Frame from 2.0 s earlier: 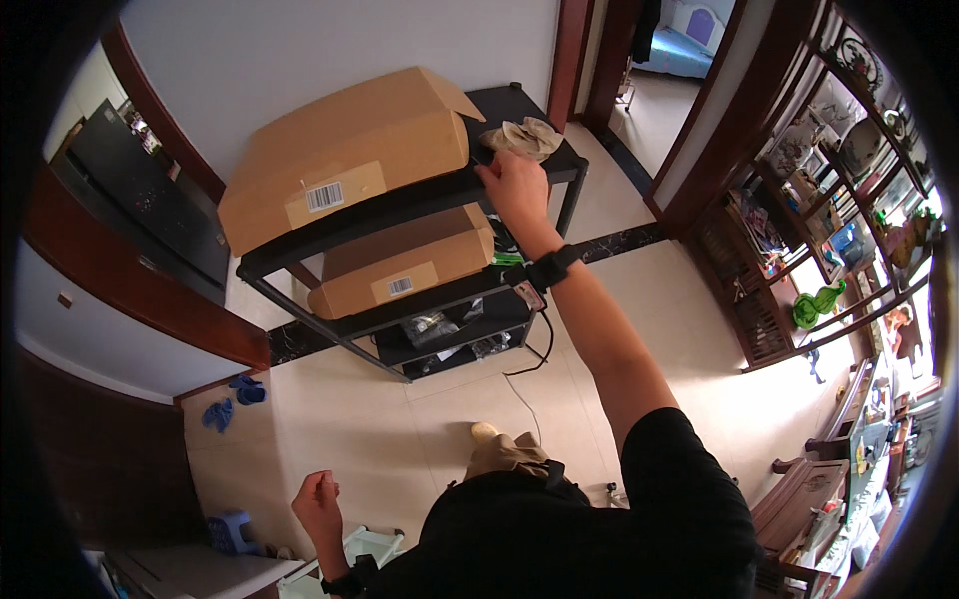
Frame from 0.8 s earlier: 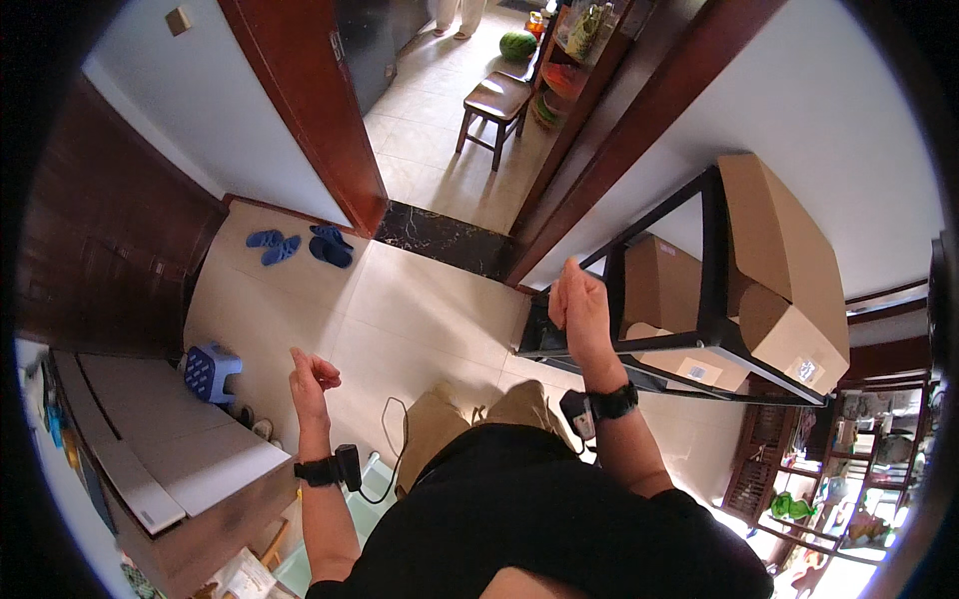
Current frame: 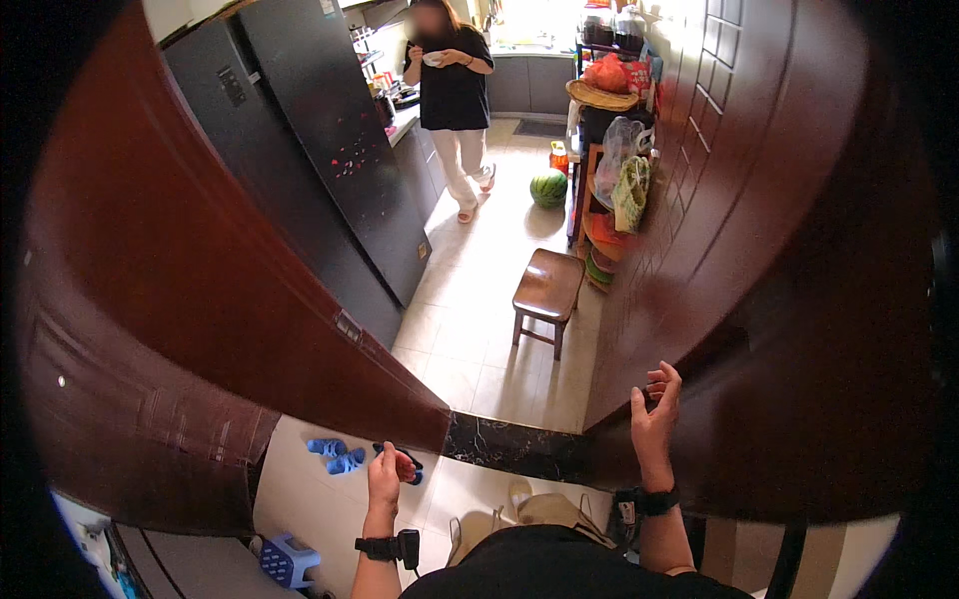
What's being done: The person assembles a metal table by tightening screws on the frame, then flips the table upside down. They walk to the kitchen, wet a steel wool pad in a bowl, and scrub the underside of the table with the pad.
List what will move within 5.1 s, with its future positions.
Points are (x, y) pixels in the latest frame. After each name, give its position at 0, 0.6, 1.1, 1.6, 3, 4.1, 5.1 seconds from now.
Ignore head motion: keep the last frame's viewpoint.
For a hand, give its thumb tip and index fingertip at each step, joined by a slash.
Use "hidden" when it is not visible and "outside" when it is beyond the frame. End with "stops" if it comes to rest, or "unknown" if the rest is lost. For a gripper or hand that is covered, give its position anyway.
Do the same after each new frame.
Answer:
left hand: (385, 443)/(407, 464) (451, 265)/(461, 279) (511, 203)/(519, 209) (501, 193)/(508, 197) (522, 102)/(527, 114) (502, 65)/(507, 72) (511, 58)/(511, 60)
right hand: (639, 392)/(660, 365) (661, 353)/(685, 331) (639, 270)/(655, 262) (639, 275)/(652, 270) (534, 100)/(537, 101) (518, 68)/(518, 72) (514, 52)/(512, 60)

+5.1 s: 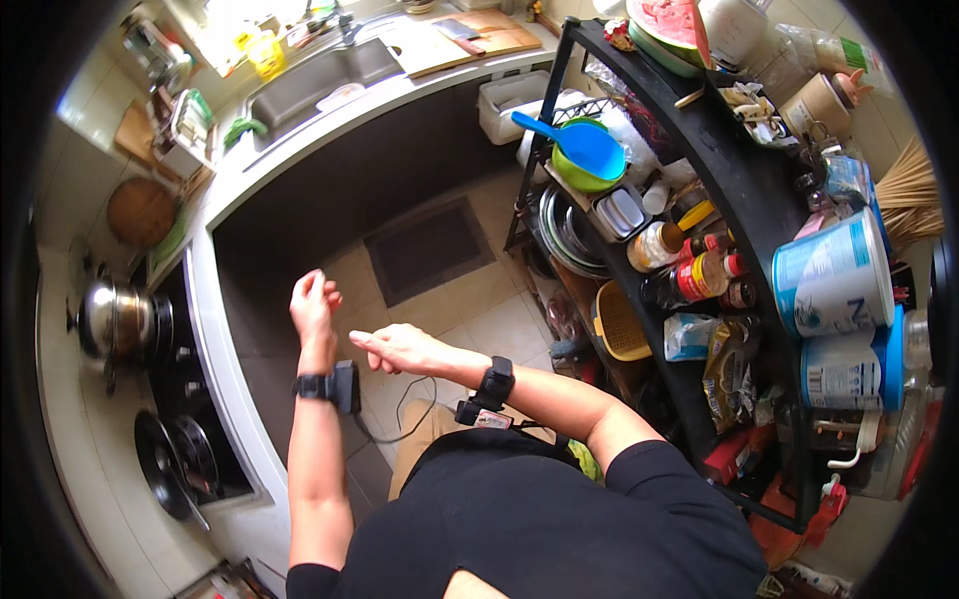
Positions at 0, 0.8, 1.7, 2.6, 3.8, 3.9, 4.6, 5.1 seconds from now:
steel wool pad: hidden hidden (327, 14) (281, 16) (265, 39) (267, 38) (262, 38) (251, 44)
left hand: (319, 273)/(321, 273) (333, 160)/(325, 141) (292, 71)/(292, 71) (286, 25)/(286, 26) (247, 32)/(249, 44) (248, 31)/(249, 45) (251, 28)/(252, 39) (236, 35)/(249, 40)
right hand: (357, 337)/(380, 366) (577, 263)/(572, 264) (478, 124)/(472, 129) (456, 102)/(453, 109) (437, 89)/(435, 95) (437, 89)/(435, 95) unknown

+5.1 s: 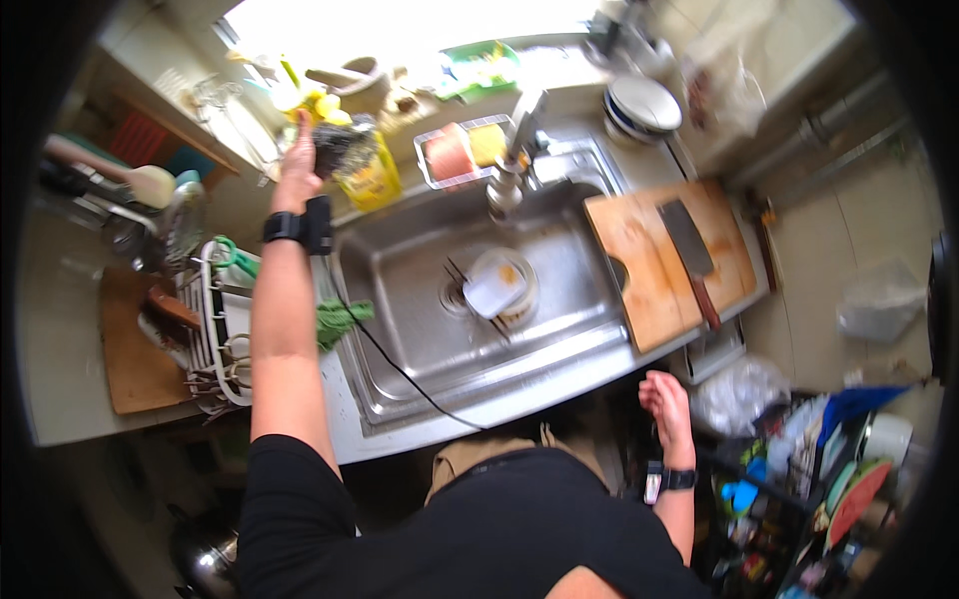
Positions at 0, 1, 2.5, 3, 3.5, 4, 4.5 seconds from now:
steel wool pad: (342, 150) (577, 394) (672, 546) outside outside (672, 467) (657, 356)
stainless steel bowl: hidden (675, 464) (637, 567) outside outside (673, 466) (675, 367)
left hand: (303, 110)/(328, 118) (541, 364)/(551, 356) (674, 529)/(679, 520) outside outside/(655, 589) (623, 346)/(615, 364) (565, 170)/(571, 175)
right hand: (657, 379)/(649, 377) (677, 491)/(677, 488) (614, 589)/(615, 587) outside outside (669, 509)/(669, 488) (683, 422)/(681, 401)

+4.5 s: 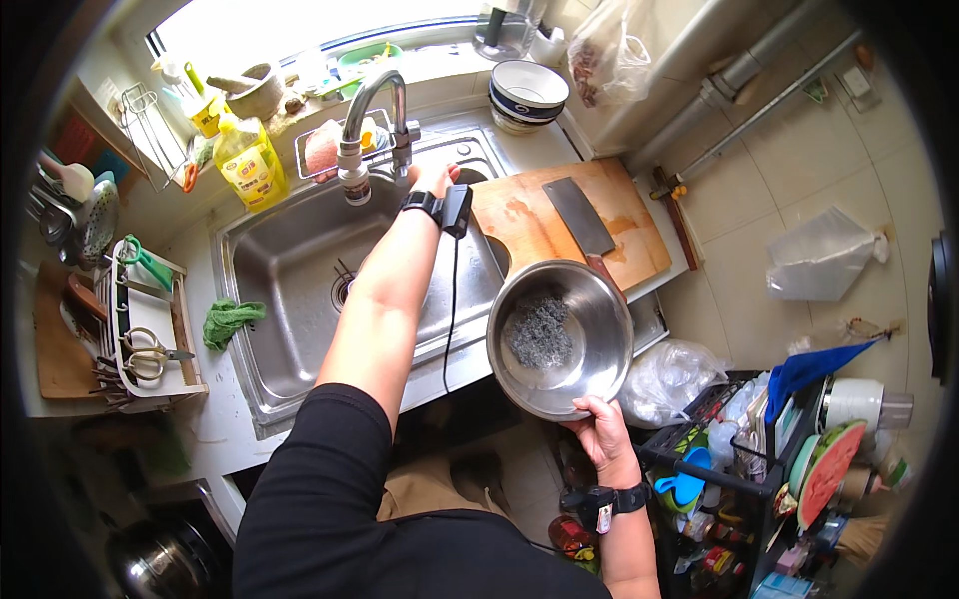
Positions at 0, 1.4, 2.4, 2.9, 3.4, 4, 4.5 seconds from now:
steel wool pad: (538, 331) (520, 297) (526, 300) (522, 297) (506, 282) (374, 241) (522, 297)
stainless steel bowl: (559, 340) (544, 298) (549, 302) (545, 299) (522, 278) (377, 223) (537, 295)
left hand: (437, 155)/(444, 160) (370, 206)/(371, 203) (426, 165)/(440, 165) (426, 170)/(437, 171) (415, 207)/(421, 215) (268, 295)/(280, 314) (422, 230)/(422, 220)
right hand: (578, 401)/(575, 379) (572, 357)/(566, 334) (576, 361)/(568, 344) (573, 357)/(566, 336) (555, 332)/(548, 314) (409, 254)/(402, 258) (569, 348)/(560, 333)

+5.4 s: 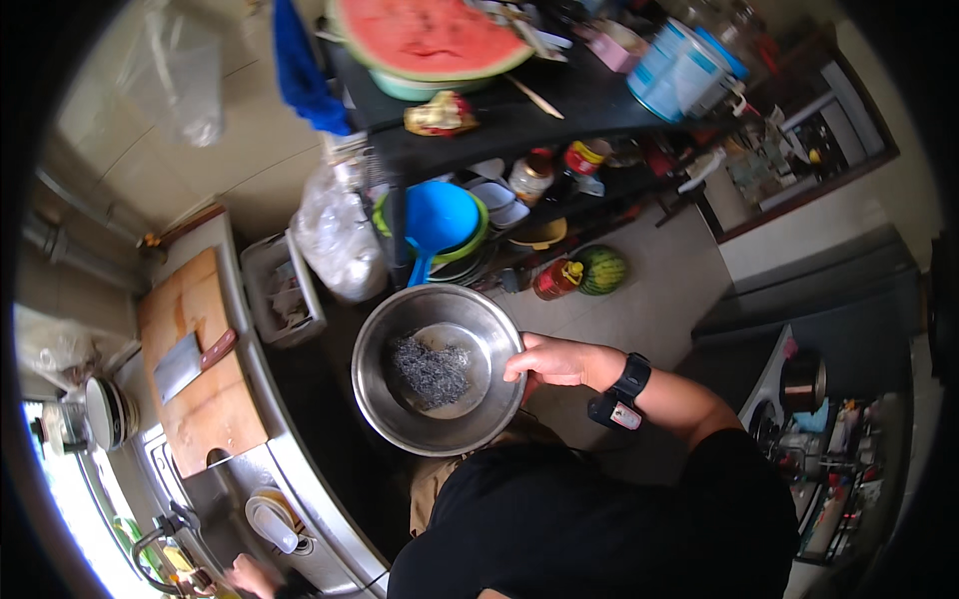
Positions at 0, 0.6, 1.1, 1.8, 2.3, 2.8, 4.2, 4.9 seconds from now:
steel wool pad: (430, 371) (677, 320) (729, 323) (767, 307) (779, 255) (783, 214) (778, 147) (762, 115)
stainless steel bowl: (439, 368) (629, 330) (700, 345) (735, 331) (758, 275) (762, 228) (758, 161) (742, 130)
left hand: (228, 532)/(222, 528) (582, 298)/(577, 290) (639, 237)/(633, 237) (724, 225)/(722, 216) (703, 198)/(696, 194) (784, 197)/(782, 197) (776, 145)/(776, 144) (761, 115)/(761, 114)
right hand: (506, 373)/(487, 362) (695, 356)/(687, 339) (736, 352)/(731, 347) (771, 326)/(766, 326) (783, 270)/(780, 269) (788, 226)/(785, 225) (776, 157)/(773, 156) (762, 126)/(759, 125)

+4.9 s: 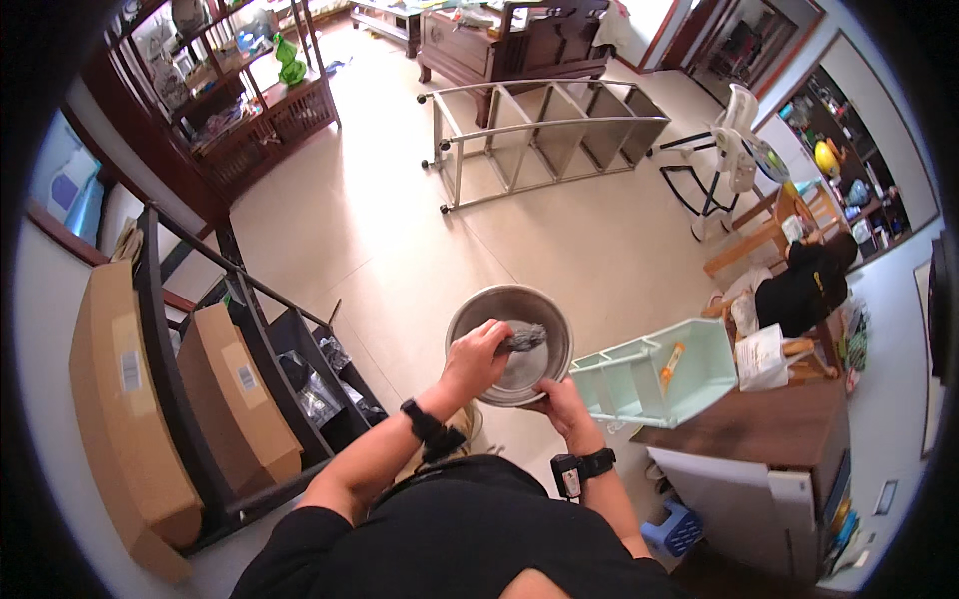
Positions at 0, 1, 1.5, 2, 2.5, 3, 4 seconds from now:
steel wool pad: (520, 340) (409, 123) (394, 142) (396, 192) (405, 200) (442, 128) (444, 136)
stainless steel bowl: (509, 344) (425, 173) (420, 160) (398, 144) stops
left hand: (505, 349)/(510, 336) (411, 118)/(411, 122) (393, 141)/(390, 143) (397, 193)/(394, 194) (403, 203)/(397, 203) (445, 131)/(439, 127) (446, 135)/(444, 134)
right hand: (536, 382)/(536, 361) (445, 145)/(440, 147) (429, 126)/(434, 134) (460, 139)/(467, 128) (467, 139)/(473, 125) (461, 140)/(469, 129) (461, 139)/(465, 124)

